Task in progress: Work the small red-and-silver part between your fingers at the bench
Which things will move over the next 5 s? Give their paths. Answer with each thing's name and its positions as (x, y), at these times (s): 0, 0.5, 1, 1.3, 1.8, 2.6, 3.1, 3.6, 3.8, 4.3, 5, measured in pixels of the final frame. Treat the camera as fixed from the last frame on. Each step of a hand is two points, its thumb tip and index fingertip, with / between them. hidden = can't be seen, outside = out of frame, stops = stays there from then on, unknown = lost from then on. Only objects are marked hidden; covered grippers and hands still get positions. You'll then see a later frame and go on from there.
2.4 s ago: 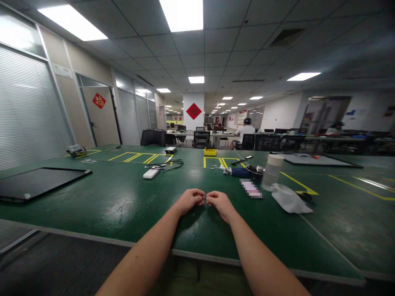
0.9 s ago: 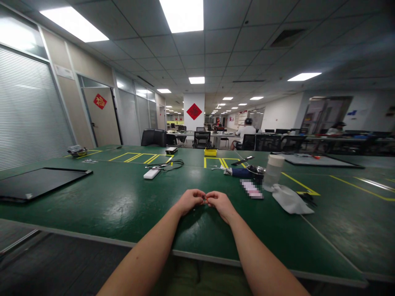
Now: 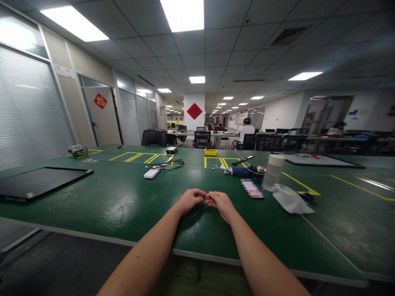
right hand: (209, 193)/(206, 197) (208, 192)/(206, 197) (207, 199)/(206, 196) stops

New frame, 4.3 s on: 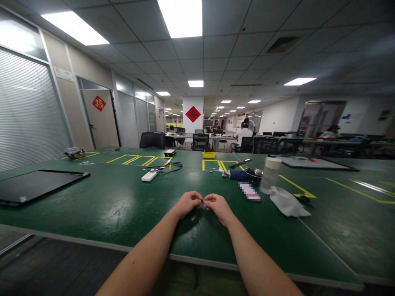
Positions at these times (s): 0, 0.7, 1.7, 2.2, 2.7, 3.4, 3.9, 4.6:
right hand: (204, 203)/(204, 201) (205, 203)/(204, 201) (205, 200)/(204, 200) (207, 194)/(205, 199) (204, 201)/(204, 200) stops

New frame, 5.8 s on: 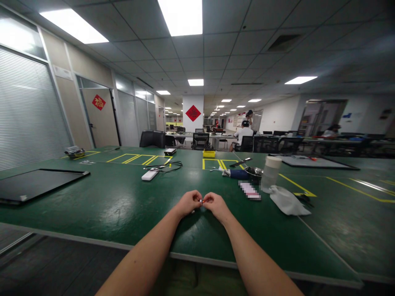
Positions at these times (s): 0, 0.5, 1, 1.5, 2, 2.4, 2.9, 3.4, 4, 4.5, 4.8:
left hand: (202, 205)/(202, 201) (202, 202)/(206, 201) (201, 204)/(206, 205) (203, 203)/(208, 200) (203, 202)/(206, 200) (203, 201)/(204, 198) (203, 201)/(203, 199) (202, 198)/(203, 198) (203, 198)/(204, 197) (202, 196)/(204, 198) (204, 202)/(205, 198)

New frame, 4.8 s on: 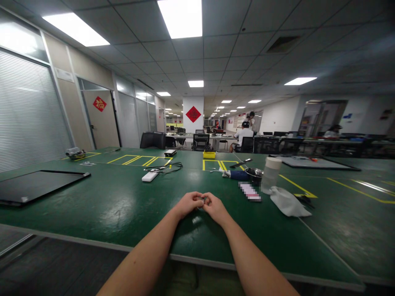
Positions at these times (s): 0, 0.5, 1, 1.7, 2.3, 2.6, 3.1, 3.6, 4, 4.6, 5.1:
left hand: (204, 204)/(206, 199) (199, 201)/(202, 199) (201, 204)/(200, 200) (205, 205)/(211, 203) (179, 199)/(183, 199) (130, 196)/(133, 195) (120, 198)/(120, 195) (127, 196)/(129, 196) (182, 199)/(185, 199) (199, 203)/(204, 200) (200, 203)/(201, 203)
right hand: (202, 205)/(201, 199) (204, 204)/(202, 193) (204, 204)/(202, 195) (207, 202)/(204, 194) (206, 204)/(202, 199) (205, 204)/(202, 201) (205, 205)/(201, 203) (205, 204)/(201, 204) (205, 204)/(201, 204) (205, 207)/(205, 207) (205, 208)/(206, 206)

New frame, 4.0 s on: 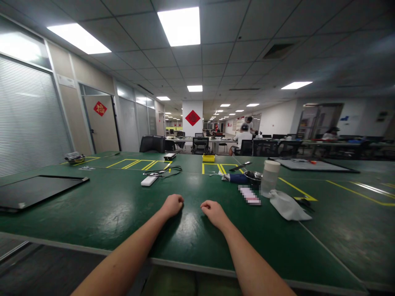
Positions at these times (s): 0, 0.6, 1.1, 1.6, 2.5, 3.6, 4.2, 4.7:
left hand: (181, 204)/(185, 203) (199, 207)/(204, 204) (199, 208)/(200, 208) (201, 208)/(202, 206) (202, 207)/(205, 203) stops

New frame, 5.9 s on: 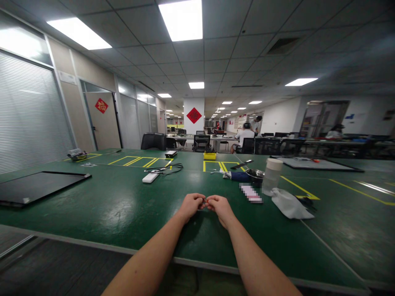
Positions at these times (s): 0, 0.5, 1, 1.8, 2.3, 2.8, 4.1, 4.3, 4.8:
left hand: (203, 201)/(207, 199) (203, 196)/(207, 199) (197, 189)/(206, 198) (205, 203)/(206, 199) (202, 193)/(206, 198) (197, 189)/(205, 197) (205, 204)/(207, 199) (204, 200)/(206, 198) (198, 189)/(205, 196)
right hand: (208, 202)/(206, 200) (211, 193)/(208, 199) (217, 190)/(208, 200) (208, 203)/(206, 200) (210, 193)/(207, 200) (220, 188)/(209, 199) (206, 203)/(207, 200) (207, 198)/(207, 200) (223, 189)/(210, 198)

